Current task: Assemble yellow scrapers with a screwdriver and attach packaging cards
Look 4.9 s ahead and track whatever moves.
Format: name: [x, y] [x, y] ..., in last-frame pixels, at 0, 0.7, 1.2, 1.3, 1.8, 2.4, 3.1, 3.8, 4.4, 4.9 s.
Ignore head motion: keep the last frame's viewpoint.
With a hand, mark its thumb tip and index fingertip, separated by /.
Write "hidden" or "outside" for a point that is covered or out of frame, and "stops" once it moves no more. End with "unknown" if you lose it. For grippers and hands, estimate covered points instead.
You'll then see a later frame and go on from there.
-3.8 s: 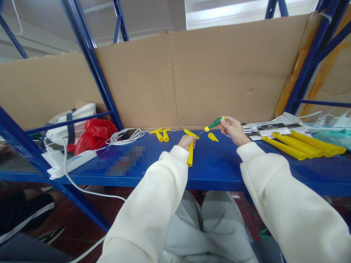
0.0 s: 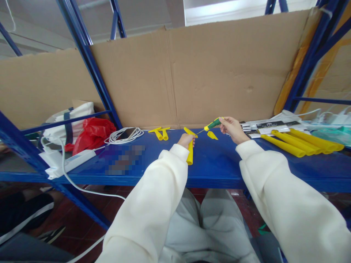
green and yellow screwdriver: [210, 126] [211, 126] [210, 126] [210, 126] [211, 127] [211, 127] [211, 127] [214, 130] [202, 141] [204, 143]
right hand: [216, 116]/[220, 121] [215, 116]/[220, 121] [215, 117]/[221, 121] [215, 117]/[221, 121] [214, 116]/[222, 122] [215, 117]/[222, 121] [215, 116]/[221, 122] [217, 119]/[222, 123] [208, 137]/[212, 139] [222, 135]/[219, 134]

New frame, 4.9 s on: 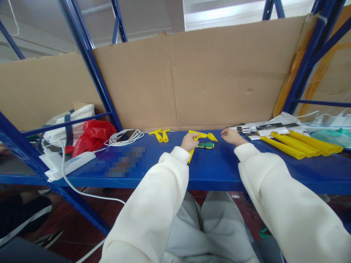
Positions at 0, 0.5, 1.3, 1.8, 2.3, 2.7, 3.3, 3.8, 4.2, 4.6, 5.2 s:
left hand: [197, 143]/[199, 135] [199, 143]/[203, 136] [200, 144]/[205, 136] [199, 144]/[204, 136] [202, 143]/[206, 137] [203, 144]/[207, 136] [202, 143]/[206, 135] [203, 144]/[207, 136] [203, 144]/[207, 136] [203, 144]/[208, 136] [202, 140]/[205, 133]
right hand: [222, 137]/[219, 136] [229, 139]/[224, 135] [227, 138]/[223, 138] [225, 139]/[225, 142] [207, 135]/[210, 137] [208, 136]/[210, 138] [209, 137]/[210, 137] [210, 136]/[210, 138] [210, 136]/[209, 139] [209, 136]/[208, 137] [208, 131]/[211, 137]

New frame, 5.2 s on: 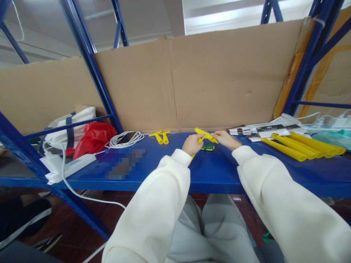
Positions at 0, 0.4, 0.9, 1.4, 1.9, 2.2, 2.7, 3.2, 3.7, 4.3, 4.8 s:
left hand: [202, 142]/[205, 134] [200, 146]/[206, 136] [197, 143]/[201, 130] [202, 146]/[202, 133] [202, 147]/[203, 134] [202, 147]/[203, 133] [206, 146]/[205, 132] [209, 148]/[208, 133] stops
right hand: [208, 133]/[212, 139] [207, 133]/[212, 140] [226, 132]/[224, 134] [233, 140]/[228, 136] [233, 140]/[230, 141] [232, 142]/[229, 143] [209, 136]/[213, 136] [207, 136]/[210, 135] [207, 135]/[211, 136] [207, 133]/[211, 134] [207, 133]/[211, 131]

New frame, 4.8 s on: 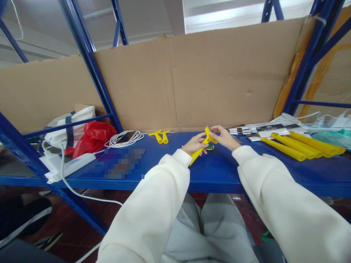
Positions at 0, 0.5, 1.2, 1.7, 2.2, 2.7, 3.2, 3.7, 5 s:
green and yellow screwdriver: [208, 148] [208, 148] [204, 146] [205, 146] [209, 133] [213, 126] stops
yellow T-shaped scraper: [201, 148] [201, 147] [194, 146] stops
left hand: [210, 146]/[209, 132] [209, 145]/[208, 131] [200, 141]/[196, 132] [200, 140]/[195, 132] [198, 141]/[193, 133] stops
right hand: [207, 132]/[210, 130] [207, 131]/[207, 132] [205, 150]/[203, 144] [207, 149]/[207, 147] [210, 127]/[215, 130] [219, 118]/[222, 123] stops

